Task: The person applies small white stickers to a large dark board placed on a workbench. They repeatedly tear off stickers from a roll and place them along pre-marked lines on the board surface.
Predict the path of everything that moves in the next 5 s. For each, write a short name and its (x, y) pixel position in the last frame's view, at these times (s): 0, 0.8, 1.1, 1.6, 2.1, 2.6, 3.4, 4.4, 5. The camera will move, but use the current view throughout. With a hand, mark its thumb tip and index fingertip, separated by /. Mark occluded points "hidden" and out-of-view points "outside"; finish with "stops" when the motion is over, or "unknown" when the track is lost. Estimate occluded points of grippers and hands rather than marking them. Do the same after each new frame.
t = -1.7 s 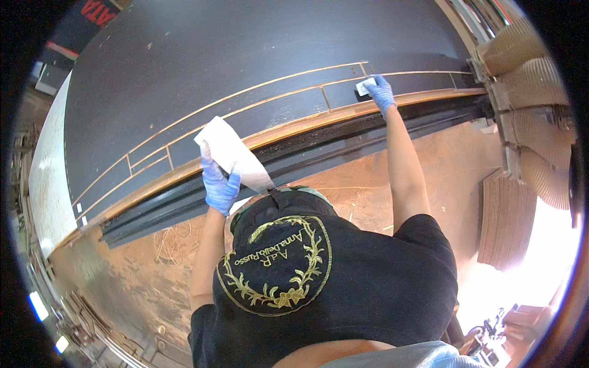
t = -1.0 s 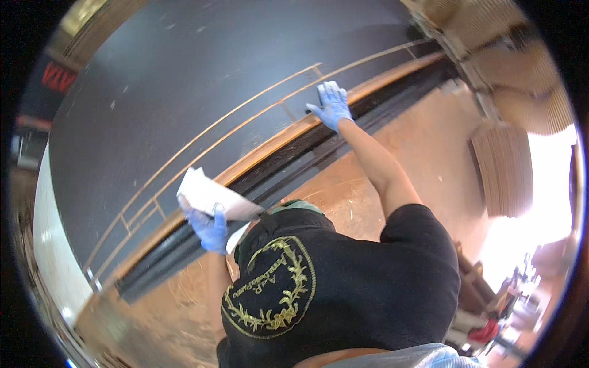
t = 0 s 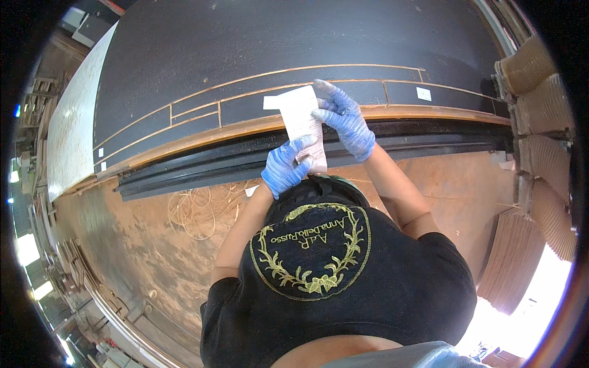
long white sticker backing strip: (302, 124) (306, 188) (330, 217) (378, 255) (388, 267) (332, 253) (232, 225) (213, 220) (208, 230)
small white sticker: hidden hidden hidden hidden hidden hidden (241, 92) (245, 70) (245, 70)
left hand: (310, 159)/(311, 138) (295, 207)/(301, 182) (316, 227)/(324, 213) (370, 260)/(377, 248) (383, 275)/(386, 263) (326, 257)/(329, 240) (224, 236)/(221, 227) (209, 230)/(208, 224) (203, 235)/(201, 228)
right hand: (317, 113)/(317, 83) (323, 182)/(304, 169) (352, 218)/(340, 201) (378, 268)/(398, 255) (389, 274)/(397, 264) (343, 258)/(346, 252) (254, 93)/(258, 85) (251, 82)/(255, 72) (237, 88)/(252, 62)

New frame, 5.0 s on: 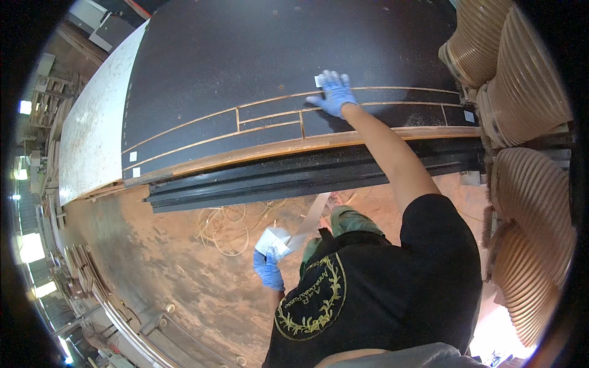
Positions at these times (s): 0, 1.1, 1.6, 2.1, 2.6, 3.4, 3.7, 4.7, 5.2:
long white sticker backing strip: (276, 243) (370, 293) (416, 325) (418, 337) (418, 337) (423, 322) (427, 312) (426, 306) (427, 315)
left hand: (272, 248)/(267, 242) (370, 305)/(375, 291) (414, 330)/(418, 319) (422, 341)/(430, 331) (424, 340)/(431, 328) (435, 327)/(441, 319) (440, 322)/(446, 315) (439, 321)/(445, 313) (436, 315)/(442, 308)
right hand: (311, 98)/(325, 74) (387, 300)/(379, 287) (409, 331)/(408, 323) (409, 342)/(409, 337) (413, 343)/(410, 338) (395, 342)/(396, 337) (397, 341)/(398, 336) (395, 339)/(395, 335) (401, 342)/(400, 338)

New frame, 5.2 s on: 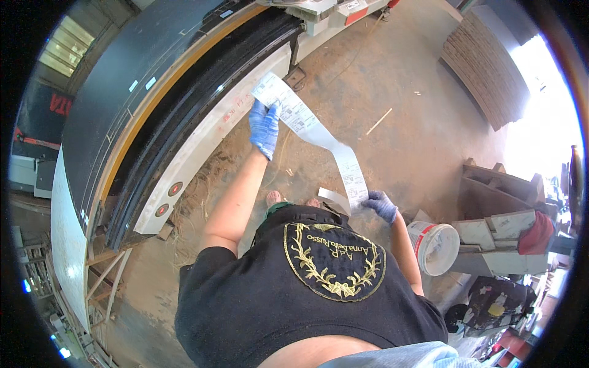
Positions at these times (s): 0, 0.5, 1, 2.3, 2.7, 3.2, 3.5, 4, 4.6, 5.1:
long white sticker backing strip: (308, 127) (300, 125) (263, 107) (447, 76) (473, 64) (483, 49) (475, 36) (461, 13) outside outside
left hand: (280, 103)/(280, 92) (288, 119)/(288, 110) (258, 99)/(258, 87) (447, 77)/(448, 74) (471, 65)/(471, 62) (482, 50)/(482, 49) (476, 38)/(474, 37) (462, 14)/(461, 14) outside outside
right hand: (363, 203)/(358, 199) (321, 169)/(315, 159) (276, 169)/(275, 165) (459, 109)/(459, 102) (479, 73)/(482, 71) (487, 53)/(486, 50) (478, 38)/(477, 36) (463, 12)/(463, 12) outside outside

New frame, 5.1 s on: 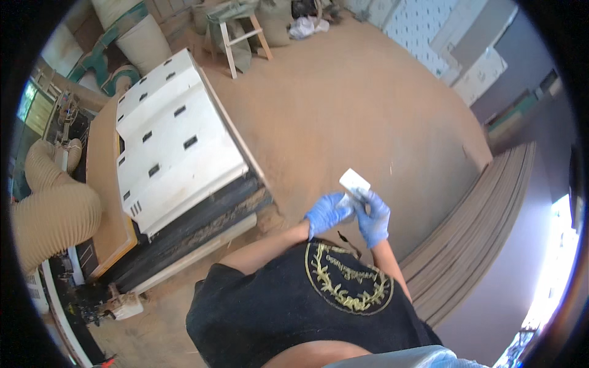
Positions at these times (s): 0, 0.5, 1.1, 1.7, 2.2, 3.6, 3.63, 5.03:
long white sticker backing strip: (346, 201) (351, 101) (298, 46) (247, 33) (212, 21) (146, 35) (144, 36) (103, 88)
small white sticker: (354, 182) (352, 82) (292, 29) (240, 19) (207, 10) (155, 35) (154, 37) (83, 135)
left hand: (352, 212)/(351, 205) (360, 103)/(354, 104) (303, 44)/(300, 46) (249, 32)/(248, 33) (215, 19)/(215, 21) (146, 33)/(146, 35) (144, 34)/(144, 37) (105, 87)/(100, 86)
right hand: (354, 204)/(359, 193) (359, 97)/(359, 92) (300, 39)/(300, 36) (248, 25)/(246, 24) (214, 13)/(212, 13) (157, 35)/(156, 36) (155, 36)/(154, 37) (84, 137)/(80, 141)

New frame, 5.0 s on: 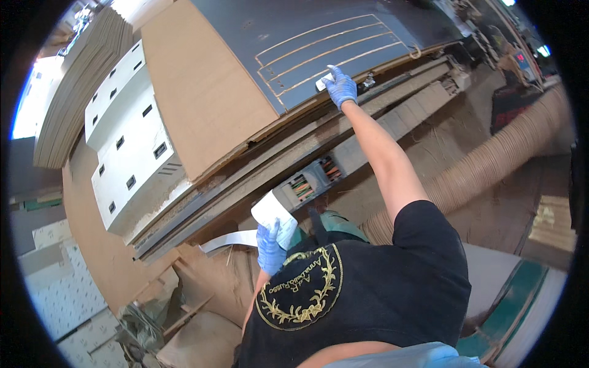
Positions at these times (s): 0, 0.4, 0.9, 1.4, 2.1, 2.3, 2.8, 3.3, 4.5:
long white sticker backing strip: (274, 217) (276, 218) (237, 179) (269, 163) (307, 126) (311, 123) (312, 150) (298, 161) (287, 133)
small white sticker: hidden hidden hidden hidden hidden hidden (314, 92) (317, 68) (321, 64)
left hand: (287, 229)/(278, 219) (287, 230)/(280, 217) (246, 184)/(241, 171) (283, 176)/(270, 162) (322, 140)/(307, 125) (325, 139)/(314, 125) (317, 159)/(304, 145) (305, 165)/(291, 157) (304, 140)/(285, 130)
right hand: (325, 82)/(331, 70) (307, 101)/(312, 83) (261, 186)/(247, 160) (282, 168)/(276, 156) (323, 132)/(314, 115) (326, 129)/(321, 118) (323, 94)/(320, 93) (317, 74)/(321, 62) (302, 137)/(295, 129)

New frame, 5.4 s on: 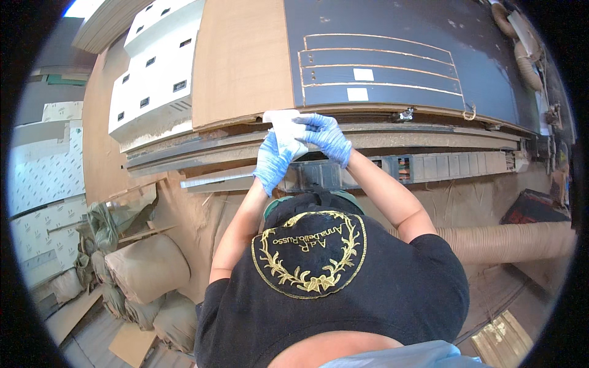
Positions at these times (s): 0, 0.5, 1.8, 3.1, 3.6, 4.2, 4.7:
long white sticker backing strip: (287, 132) (296, 150) (253, 136) (183, 250) (238, 257) (171, 216) (184, 218)
small white sticker: hidden (298, 129) (358, 56) stops
small white sticker: hidden hidden hidden (364, 40) (351, 40) stops
left hand: (297, 144)/(291, 132) (298, 155)/(292, 141) (258, 138)/(253, 126) (150, 283)/(148, 279) (177, 238)/(175, 231) (177, 227)/(178, 217) (170, 218)/(165, 201)
right hand: (297, 138)/(293, 122) (309, 123)/(309, 120) (276, 134)/(271, 112) (370, 48)/(368, 40) (350, 46)/(361, 44) (307, 84)/(308, 77) (209, 239)/(200, 219)

